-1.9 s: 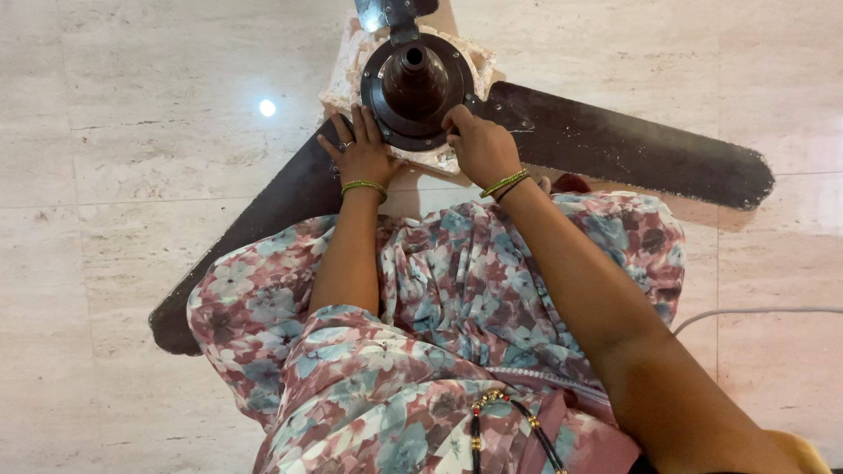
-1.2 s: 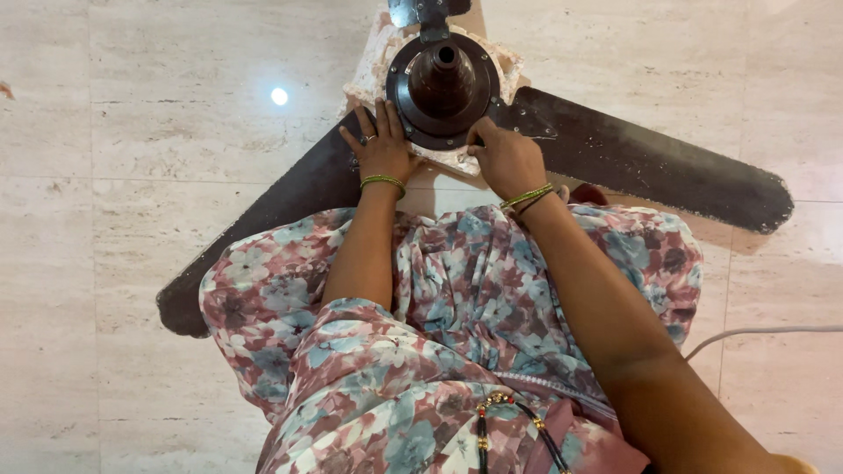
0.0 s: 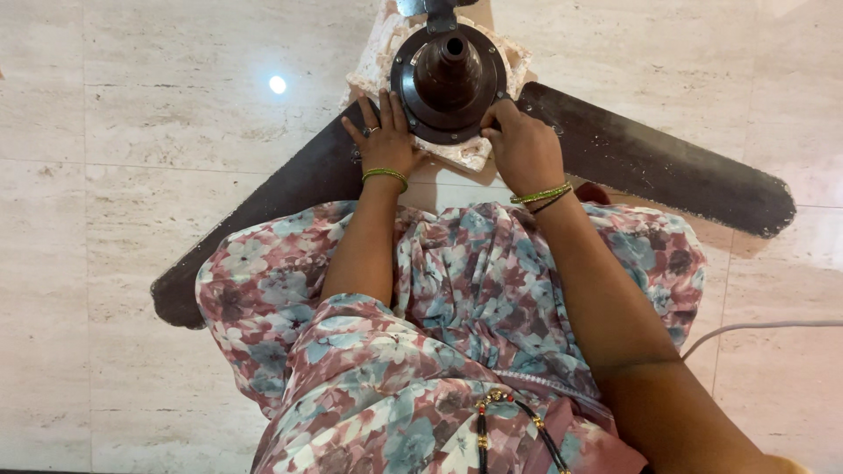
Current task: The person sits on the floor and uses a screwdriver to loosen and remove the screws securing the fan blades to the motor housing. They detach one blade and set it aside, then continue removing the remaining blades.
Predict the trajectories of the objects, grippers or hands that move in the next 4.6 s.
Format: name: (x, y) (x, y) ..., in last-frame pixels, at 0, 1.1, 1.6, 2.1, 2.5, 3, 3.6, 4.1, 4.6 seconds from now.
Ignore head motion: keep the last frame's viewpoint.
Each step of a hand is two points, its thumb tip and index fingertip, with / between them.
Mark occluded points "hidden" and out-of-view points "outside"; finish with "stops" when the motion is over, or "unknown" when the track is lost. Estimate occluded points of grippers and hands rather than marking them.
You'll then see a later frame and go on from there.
black-handled screwdriver: (494, 124) (492, 122) (530, 110) (510, 116) (508, 115) (493, 124) (497, 117) (499, 113) (505, 110)
right hand: (484, 130)/(492, 124) (482, 126)/(491, 118) (518, 109)/(529, 104) (502, 120)/(505, 113) (495, 118)/(507, 108) (487, 127)/(493, 121) (491, 119)/(496, 114) (490, 117)/(499, 112) (496, 113)/(505, 105)

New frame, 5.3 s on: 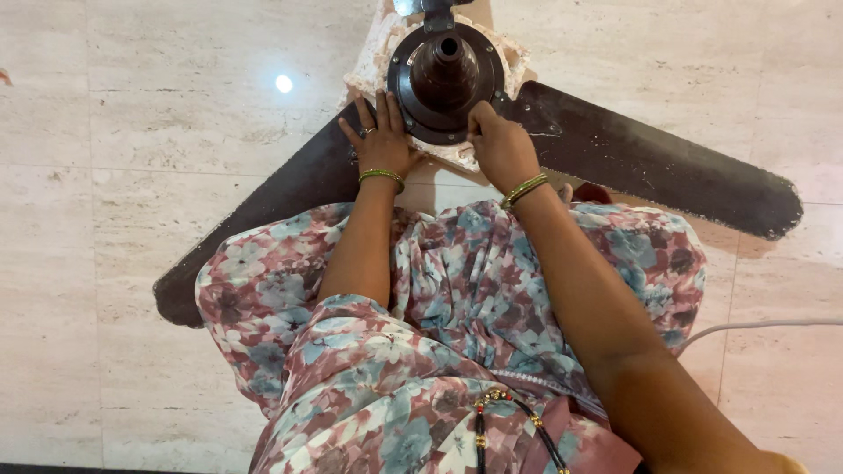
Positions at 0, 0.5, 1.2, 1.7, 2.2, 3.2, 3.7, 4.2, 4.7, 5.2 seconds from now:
black-handled screwdriver: (477, 129) (478, 124) (481, 124) (475, 130) (527, 100) (524, 87) (514, 90) (502, 83) (499, 94) (514, 74)
right hand: (476, 125)/(479, 118) (478, 126)/(478, 121) (478, 122)/(476, 117) (480, 135)/(476, 133) (516, 98)/(526, 96) (510, 85)/(522, 77) (500, 87)/(511, 79) (492, 79)/(497, 72) (490, 102)/(480, 94) (491, 83)/(512, 62)

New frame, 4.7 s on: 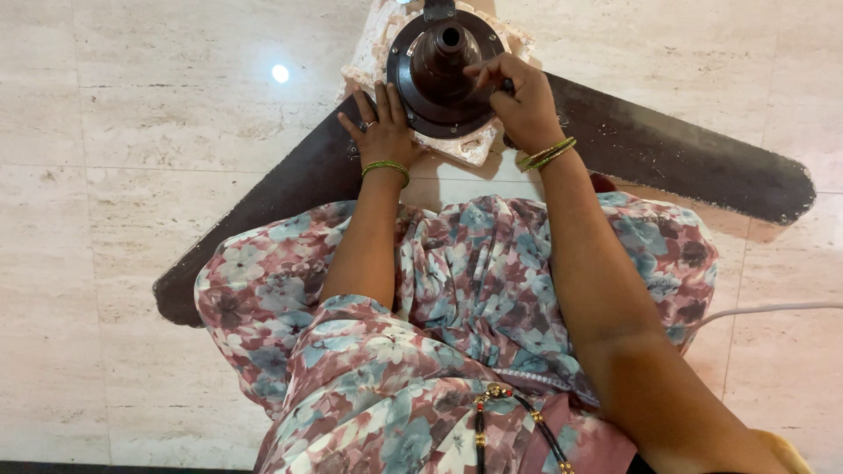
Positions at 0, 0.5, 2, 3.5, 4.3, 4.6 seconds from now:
black-handled screwdriver: (506, 86) (522, 64) (520, 74) (523, 65) (530, 70) (520, 65)
right hand: (496, 95)/(486, 87) (497, 74)/(520, 52) (509, 76)/(509, 68) (504, 67)/(519, 55) (514, 68)/(523, 60) (505, 60)/(514, 47)

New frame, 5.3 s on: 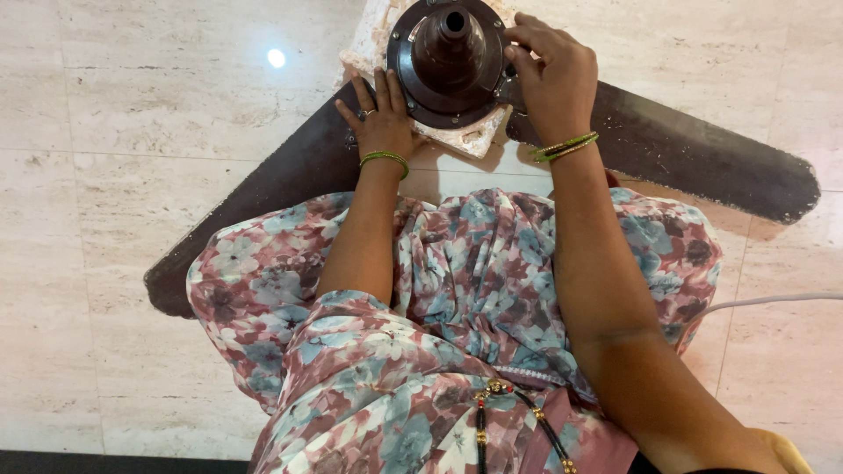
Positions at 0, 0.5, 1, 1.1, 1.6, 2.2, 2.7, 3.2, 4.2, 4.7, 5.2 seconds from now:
black-handled screwdriver: (528, 53) (535, 58) (526, 57) (525, 56) (516, 55) (514, 65) hidden hidden (538, 71) (544, 64) (539, 64)
right hand: (514, 49)/(511, 30) (525, 42)/(512, 30) (523, 41)/(555, 12) (530, 41)/(554, 37) (519, 58)/(515, 40) (513, 52)/(520, 57) (515, 57)/(521, 41) (519, 67)/(522, 19) (530, 74)/(546, 77) (532, 51)/(549, 64) (528, 54)/(545, 62)

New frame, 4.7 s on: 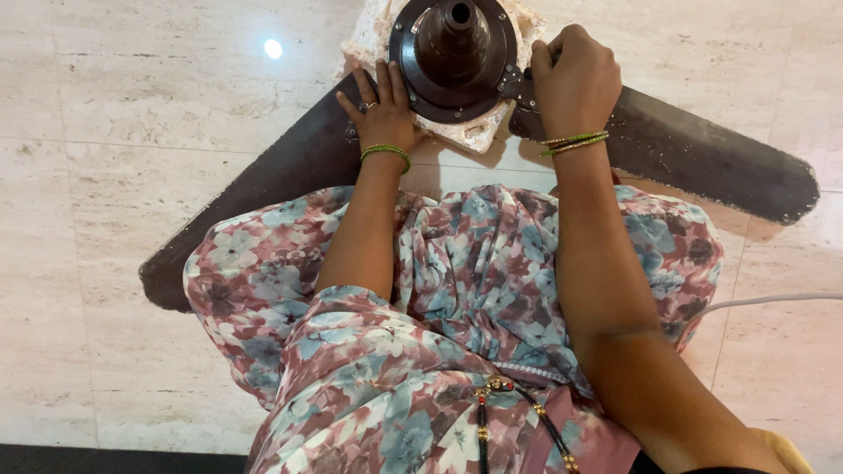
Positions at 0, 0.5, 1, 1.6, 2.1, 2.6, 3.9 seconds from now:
black-handled screwdriver: (551, 57) (545, 57) (532, 61) stops
left hand: (420, 116)/(390, 58) (436, 131)/(389, 64) (428, 121)/(389, 63) stops
right hand: (538, 43)/(555, 57) (534, 46)/(551, 55) (534, 65)/(535, 41) (537, 69)/(538, 45) (549, 68)/(533, 48) (551, 72)/(530, 50) (557, 66)/(535, 52)

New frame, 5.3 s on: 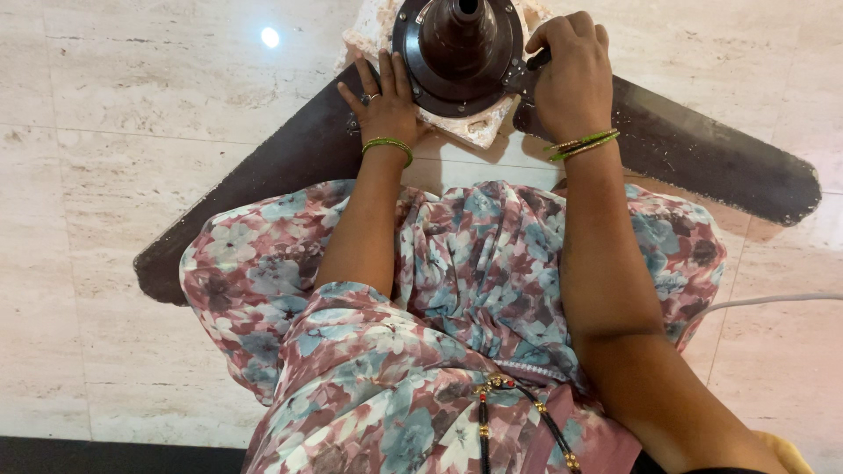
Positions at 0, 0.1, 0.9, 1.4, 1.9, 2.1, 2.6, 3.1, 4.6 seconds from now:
black-handled screwdriver: (537, 61) (537, 60) (523, 32) (527, 34) (530, 36) (530, 40) (527, 37) (530, 48) (546, 48)
right hand: (565, 63)/(540, 48) (565, 64)/(540, 46) (517, 34)/(525, 18) (520, 32)/outside (510, 42)/(532, 18) (516, 42)/(531, 26) (508, 36)/(524, 9) (526, 47)/(512, 37) (533, 35)/(556, 20)

